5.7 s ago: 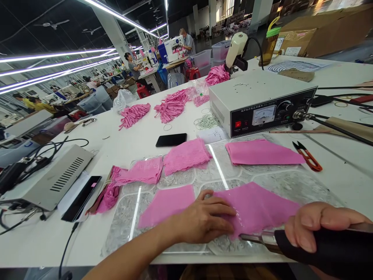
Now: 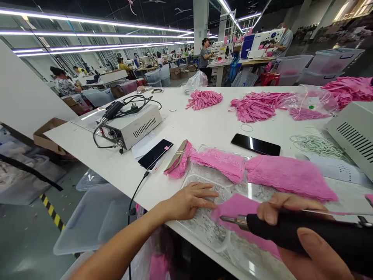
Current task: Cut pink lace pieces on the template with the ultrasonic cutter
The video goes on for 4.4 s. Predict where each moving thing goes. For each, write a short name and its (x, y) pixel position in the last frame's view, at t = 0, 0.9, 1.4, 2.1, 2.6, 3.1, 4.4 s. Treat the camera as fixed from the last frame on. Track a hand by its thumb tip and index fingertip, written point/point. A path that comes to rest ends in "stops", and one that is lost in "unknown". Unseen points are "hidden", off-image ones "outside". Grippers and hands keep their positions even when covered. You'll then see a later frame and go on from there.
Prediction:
black ultrasonic cutter handpiece: (309, 236) (274, 226) (270, 225) (264, 224) (266, 222) (267, 217) (319, 203)
left hand: (195, 202)/(214, 210) (196, 203)/(214, 214) (200, 205)/(212, 218) (202, 206)/(210, 219) (201, 208)/(207, 219) (200, 208)/(209, 219) (220, 225)/(227, 219)
right hand: (301, 222)/(291, 211) (281, 223)/(275, 209) unknown

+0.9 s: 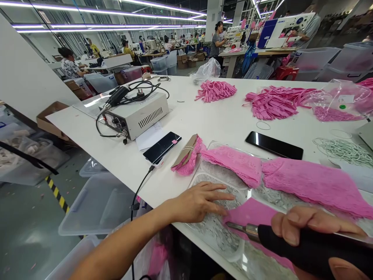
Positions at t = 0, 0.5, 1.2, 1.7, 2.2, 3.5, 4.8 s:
black ultrasonic cutter handpiece: (318, 252) (314, 251) (309, 250) (315, 250) (316, 244) outside outside
left hand: (204, 204)/(225, 216) (209, 207)/(221, 222) (212, 208)/(219, 222) (211, 210)/(217, 222) (209, 210)/(218, 222) (234, 232)/(240, 225) (219, 237)/(230, 233)

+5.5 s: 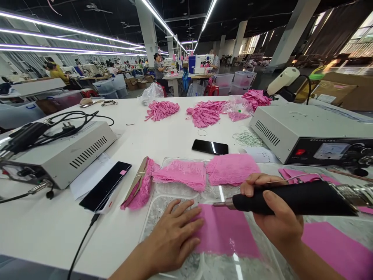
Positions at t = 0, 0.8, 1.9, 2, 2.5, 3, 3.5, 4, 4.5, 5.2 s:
black ultrasonic cutter handpiece: (286, 200) (304, 199) (337, 199) (338, 199) (363, 209) (372, 214) (367, 212) outside outside outside
left hand: (193, 237)/(204, 224) (194, 240)/(205, 224) (196, 240)/(205, 223) (197, 239)/(206, 223) (208, 241)/(216, 232) outside/(260, 246) outside/(259, 247) outside/(267, 266) outside/(265, 264) outside/(318, 269)
right hand: (263, 189)/(260, 186) (281, 188)/(277, 185) (306, 189)/(303, 185) (307, 189)/(302, 185) (332, 197)/(323, 192) (337, 203)/(325, 196) (325, 199)/(319, 196) (358, 215)/(342, 208) (346, 214)/(337, 211) outside

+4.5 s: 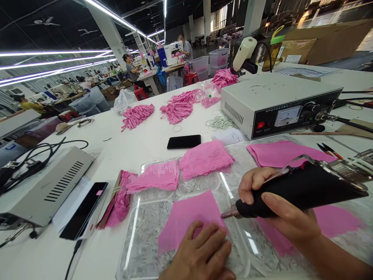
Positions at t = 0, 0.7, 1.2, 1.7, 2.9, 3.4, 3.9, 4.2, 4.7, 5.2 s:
black ultrasonic cutter handpiece: (288, 190) (365, 179) (358, 177) outside outside outside outside outside outside outside
left hand: (238, 274)/(231, 245) (303, 274)/(277, 235) (303, 278)/(276, 237) (289, 264)/(283, 248) (298, 278)/(289, 261) (285, 253)/(274, 232) (265, 229)/(260, 211) (263, 228)/(259, 211) (264, 228)/(257, 210) (257, 227)/(256, 210)
right hand: (261, 192)/(259, 190) (328, 171)/(319, 168) (314, 170)/(312, 171) (341, 178)/(326, 176) (366, 189)/(338, 186) outside outside/(362, 165) (363, 168)/(357, 168) outside outside

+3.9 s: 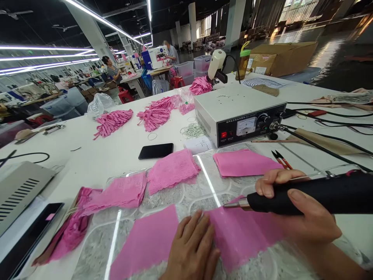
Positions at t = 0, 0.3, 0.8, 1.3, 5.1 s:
black ultrasonic cutter handpiece: (309, 198) (302, 196) (320, 191) (344, 186) outside
right hand: (288, 187)/(282, 183) (281, 187)/(279, 186) (304, 184)/(301, 182) (324, 177)/(322, 175) outside

